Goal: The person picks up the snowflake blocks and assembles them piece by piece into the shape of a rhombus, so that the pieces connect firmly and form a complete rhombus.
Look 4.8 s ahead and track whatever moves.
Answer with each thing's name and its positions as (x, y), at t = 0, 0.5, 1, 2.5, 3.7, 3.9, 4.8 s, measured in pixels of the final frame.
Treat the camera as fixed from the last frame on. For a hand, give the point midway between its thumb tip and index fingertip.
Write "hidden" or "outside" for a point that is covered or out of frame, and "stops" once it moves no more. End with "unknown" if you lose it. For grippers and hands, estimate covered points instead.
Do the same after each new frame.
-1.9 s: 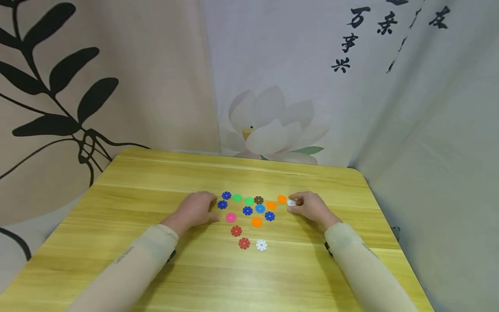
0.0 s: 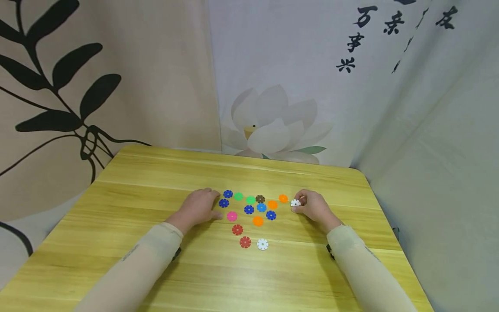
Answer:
white snowflake block: (296, 204) (290, 206) (284, 209) (280, 208) (262, 194) (263, 194) (259, 195)
dark blue snowflake block: (224, 203) (224, 203) (224, 202) (225, 198) (253, 195) stops
left hand: (216, 204) (218, 203) (220, 203) (224, 201) (247, 191) stops
right hand: (289, 205) (285, 207) (279, 209) (275, 209) (259, 195) (257, 195) (254, 197)

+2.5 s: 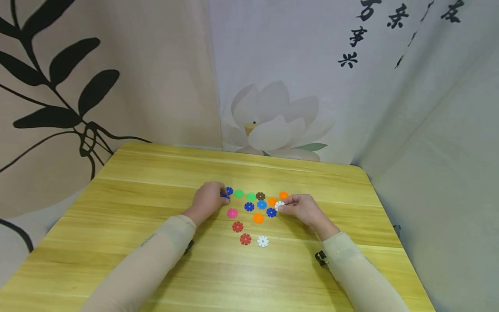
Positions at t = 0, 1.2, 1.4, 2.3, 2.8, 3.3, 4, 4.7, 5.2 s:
white snowflake block: (280, 205) (262, 191) (263, 191) (259, 193) (256, 194) (256, 192) (254, 194) stops
dark blue snowflake block: (225, 196) (253, 192) (254, 193) (253, 195) (251, 197) stops
left hand: (224, 199) (247, 188) (248, 189) (248, 191) stops
right hand: (275, 207) (259, 192) (258, 193) (254, 194) (253, 195) (257, 193) (266, 211) stops

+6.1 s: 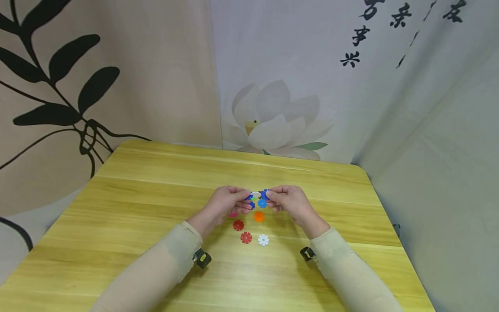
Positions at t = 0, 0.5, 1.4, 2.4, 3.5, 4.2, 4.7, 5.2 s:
dark blue snowflake block: (249, 197) (250, 198) (246, 199) (245, 200) (241, 194) (237, 193) stops
dark blue snowflake block: (265, 195) (263, 196) (262, 201) (260, 202) (258, 198) (254, 195) (257, 195) (258, 192)
orange snowflake block: hidden hidden hidden hidden hidden (274, 201) (268, 193) (268, 193)
right hand: (262, 194) (260, 195) (258, 200) (256, 201) (263, 195) (268, 201) (265, 193) (264, 193)

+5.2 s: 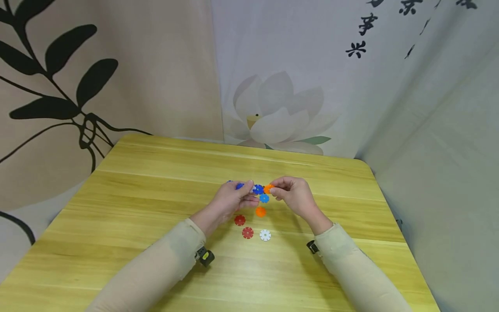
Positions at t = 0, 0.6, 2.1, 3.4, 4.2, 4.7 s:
dark blue snowflake block: (240, 186) (239, 186) (250, 183) (236, 185) stops
orange snowflake block: hidden hidden hidden (286, 189) (280, 188) (274, 190)
right hand: (265, 189) (261, 189) (269, 185) (279, 187) (276, 186) (271, 188)

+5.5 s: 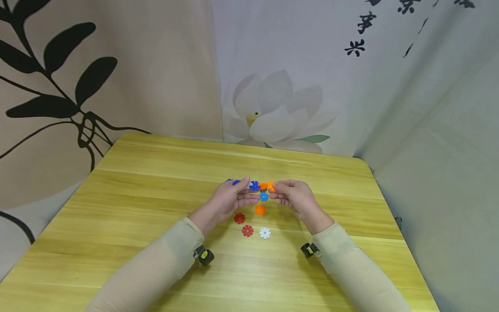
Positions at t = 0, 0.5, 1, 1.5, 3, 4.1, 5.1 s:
white snowflake block: (250, 185) (244, 184) (239, 184) (239, 184) (245, 199) hidden (236, 200)
dark blue snowflake block: (237, 183) (236, 183) (231, 182) (232, 182) hidden hidden (233, 207)
dark blue snowflake block: (254, 186) (255, 185) (246, 183) (248, 184) (252, 197) (250, 196) (240, 194)
orange snowflake block: (264, 186) (263, 185) (259, 186) (259, 188) (260, 195) (259, 192) (243, 184)
orange snowflake block: (271, 186) (270, 186) (265, 187) (265, 188) (267, 191) (266, 187) (244, 180)
left hand: (248, 183) (251, 182) (248, 182) (249, 183) (256, 196) (257, 195) (242, 182)
right hand: (268, 184) (266, 184) (261, 186) (260, 188) (262, 189) (260, 193) (258, 188)

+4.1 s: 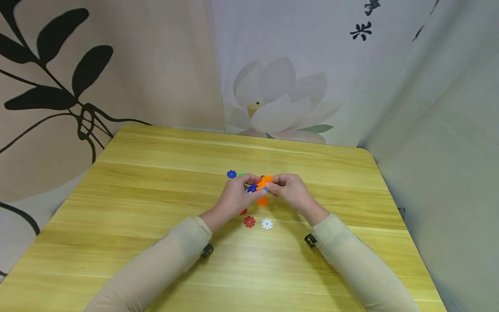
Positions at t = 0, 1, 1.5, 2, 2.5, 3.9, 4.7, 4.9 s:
dark blue snowflake block: (252, 188) (241, 186) (245, 182) (249, 187) (249, 189) (240, 186) (246, 187) (246, 188)
orange snowflake block: (261, 185) (244, 176) (248, 174) (254, 180) (256, 183) (243, 178) (248, 179) (248, 179)
orange snowflake block: (267, 179) (246, 172) (249, 169) (258, 176) (259, 179) (246, 172) (250, 172) (250, 172)
orange snowflake block: (263, 202) (263, 202) (263, 202) (263, 202) (263, 202) (263, 203) (262, 178) (261, 177)
left hand: (259, 187) (243, 174) (244, 169) (250, 176) (252, 179) (243, 174) stops
right hand: (261, 185) (260, 180) (264, 187) (260, 174) (255, 176) (258, 203) (257, 179) (257, 178)

